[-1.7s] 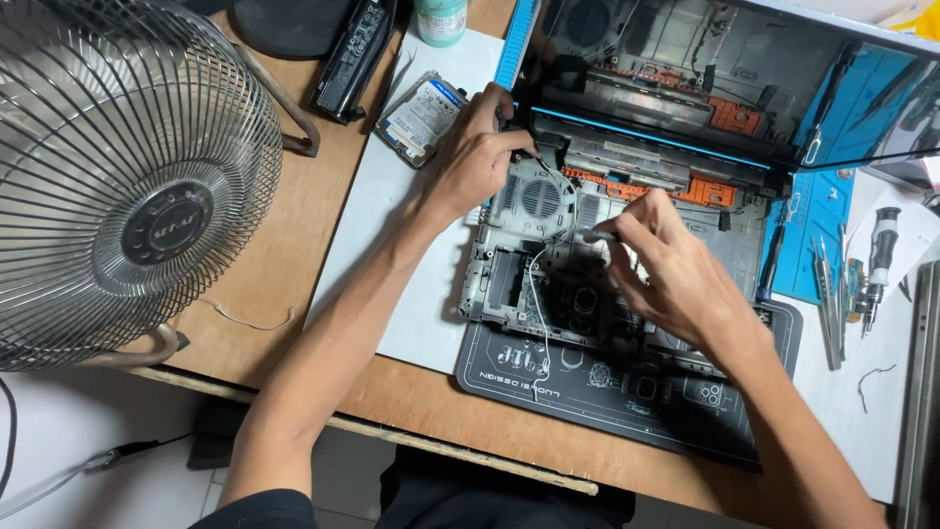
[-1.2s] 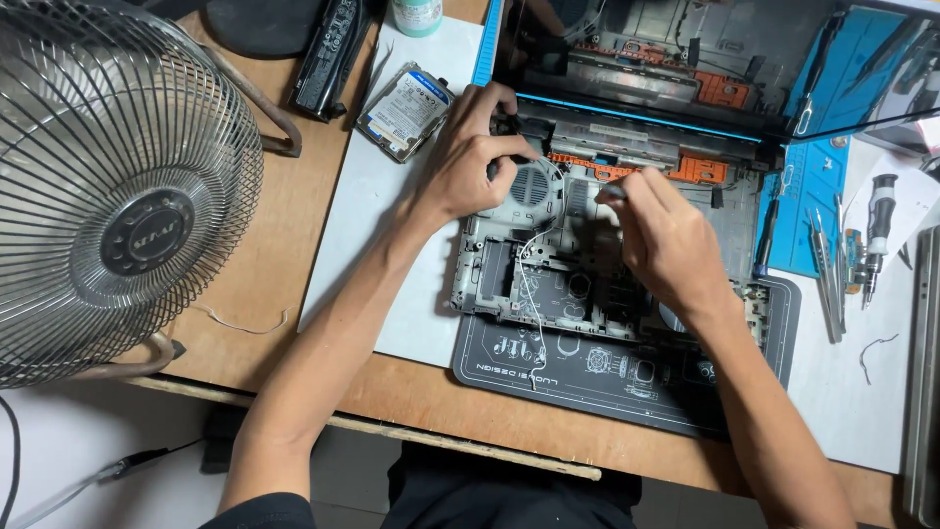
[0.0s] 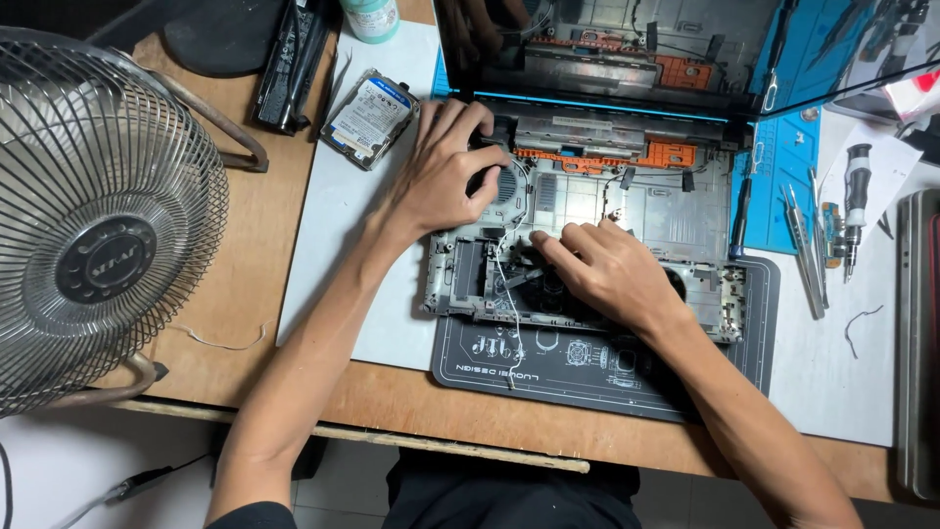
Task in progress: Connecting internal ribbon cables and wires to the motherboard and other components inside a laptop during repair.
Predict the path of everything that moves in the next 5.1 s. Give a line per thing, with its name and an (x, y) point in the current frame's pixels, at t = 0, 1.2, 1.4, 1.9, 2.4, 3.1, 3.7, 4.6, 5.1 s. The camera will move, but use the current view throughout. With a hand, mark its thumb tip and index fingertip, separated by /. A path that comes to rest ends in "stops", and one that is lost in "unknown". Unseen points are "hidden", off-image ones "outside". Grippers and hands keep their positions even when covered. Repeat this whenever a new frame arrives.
black flat pry tool: (535, 273) (533, 301) (536, 293) (528, 304) (528, 301) (527, 309) (515, 263) (579, 199) (596, 181)
thin white antenna wire: (498, 257) (541, 259) (547, 253) (527, 250) (521, 252) stops
left hand: (493, 170)/(504, 164) (485, 177)/(507, 175) (485, 176)/(509, 174) (484, 178)/(511, 175) (482, 186)/(521, 181) (515, 204)/(533, 203) (511, 225)/(527, 225) stops
right hand: (558, 250)/(541, 236) (546, 239)/(530, 228) (554, 233)/(537, 222) (537, 244)/(527, 240) (535, 251)/(525, 248) (526, 257)/(513, 249) (542, 262)/(530, 243) (555, 198)/(549, 194) (571, 191)/(564, 187)

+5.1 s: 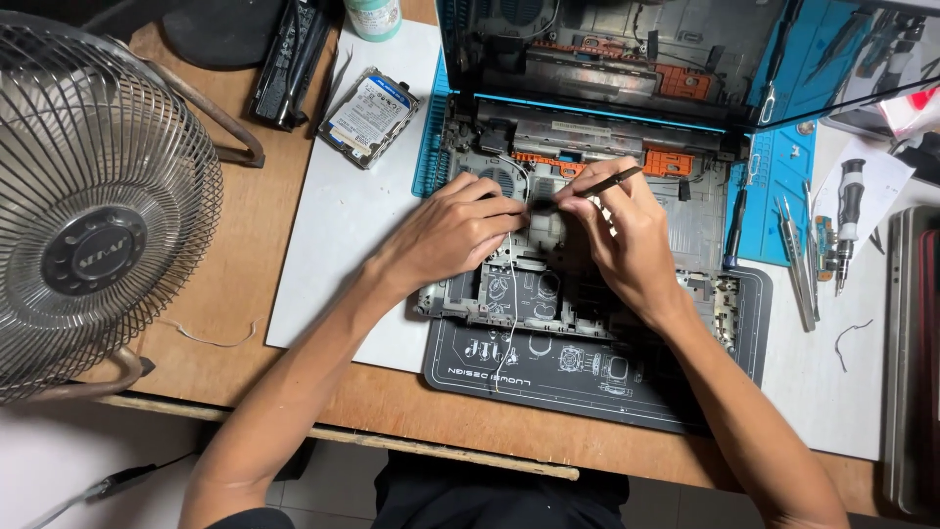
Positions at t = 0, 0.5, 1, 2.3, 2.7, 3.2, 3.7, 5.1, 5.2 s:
black flat pry tool: (593, 188) (558, 173) (588, 173) (559, 161) (560, 160) (559, 163) (561, 162) (551, 169) (551, 170)
right hand: (568, 197)/(561, 193) (576, 193)/(553, 183) (579, 176)/(568, 165) (557, 161)/(561, 145) (557, 162)/(562, 146) (561, 162)/(564, 147) (563, 161)/(566, 145) (555, 167)/(563, 149) (556, 168)/(562, 150)

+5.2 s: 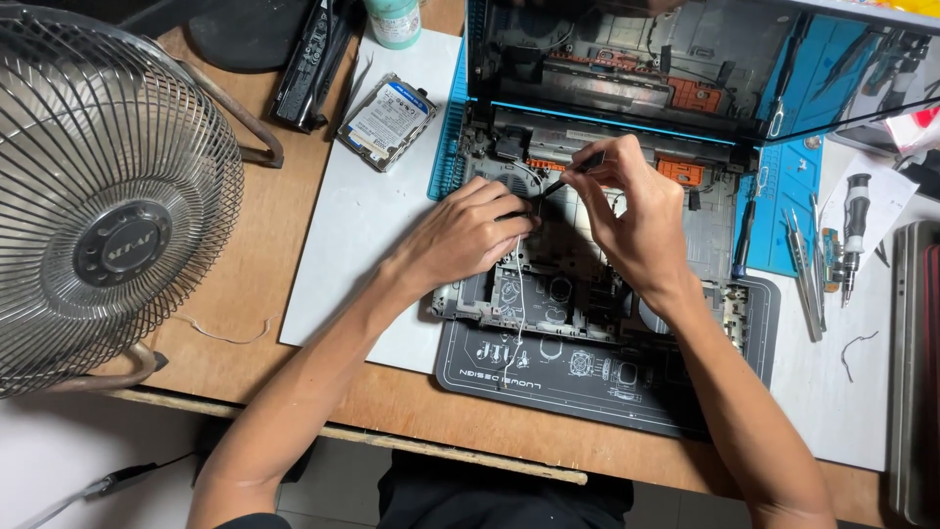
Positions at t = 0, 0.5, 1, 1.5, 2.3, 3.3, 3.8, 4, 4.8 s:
black flat pry tool: (570, 175) (574, 168) (571, 165) (557, 166) (650, 274) (605, 230) (569, 223) stops
thin white antenna wire: (519, 257) (517, 255) (517, 254) (517, 254) (494, 236) stops
right hand: (574, 173)/(582, 156) (579, 169)/(584, 158) (583, 162)/(582, 150) (570, 162)/(567, 153) (646, 265)/(644, 257) (616, 231)/(617, 226) (573, 222)/(570, 223) stops

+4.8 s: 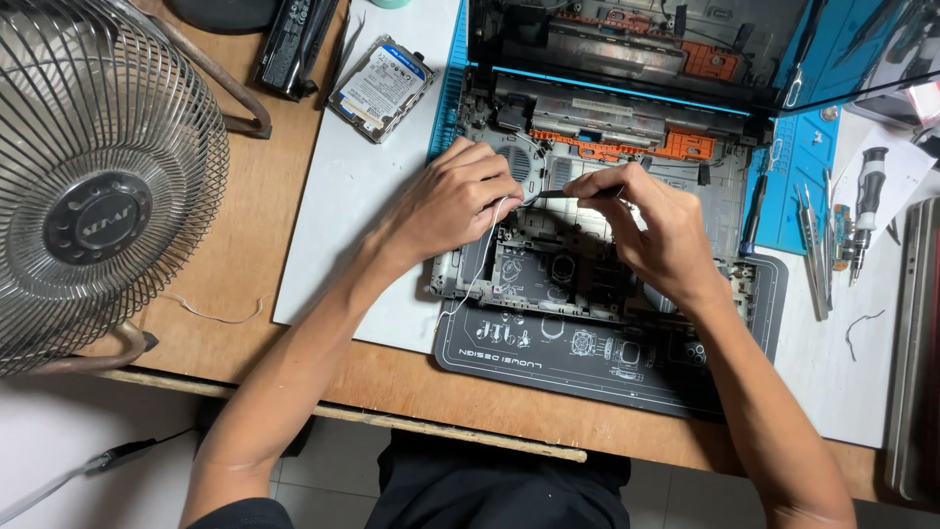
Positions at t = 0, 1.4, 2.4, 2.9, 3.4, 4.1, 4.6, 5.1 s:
thin white antenna wire: (495, 217) (525, 235) (503, 236) stops
left hand: (516, 197)/(507, 205) (527, 213)/(520, 216) (513, 211)/(506, 216) (515, 213)/(503, 220) (522, 207)/(510, 212) (518, 208)/(508, 213) (522, 215)/(509, 216) (512, 217)/(502, 218)
right hand: (583, 193)/(578, 193) (570, 191)/(560, 183) (574, 208)/(571, 209) (575, 212)/(571, 215) (575, 205)/(564, 204) (566, 208)/(552, 210) (564, 205)/(550, 202) (601, 202)/(590, 200)

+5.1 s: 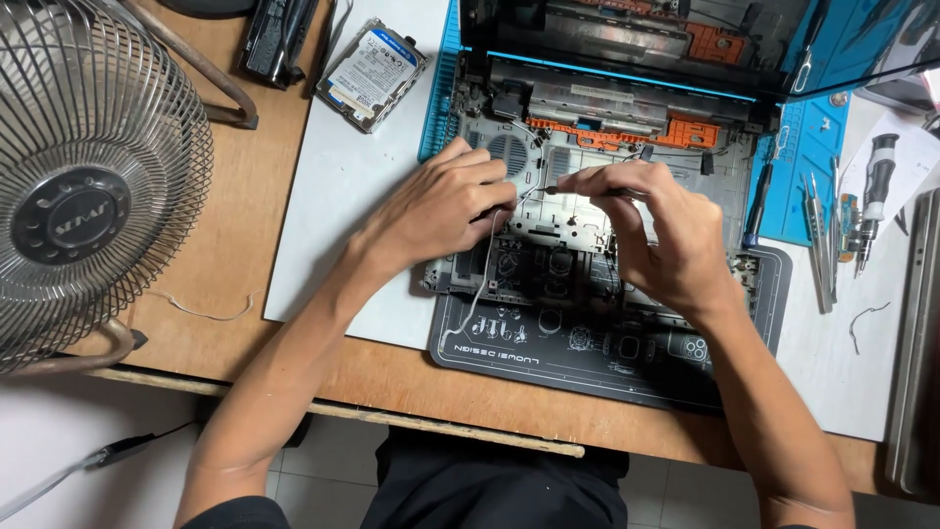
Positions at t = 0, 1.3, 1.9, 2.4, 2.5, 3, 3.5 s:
black flat pry tool: (585, 191) (578, 184) (553, 217) (542, 212) (543, 211) (536, 209) (525, 212)
thin white antenna wire: (493, 225) (481, 210) stops
right hand: (600, 193)/(589, 191) (576, 200)/(564, 191) (559, 237)/(544, 223) (544, 231)/(527, 209) stops

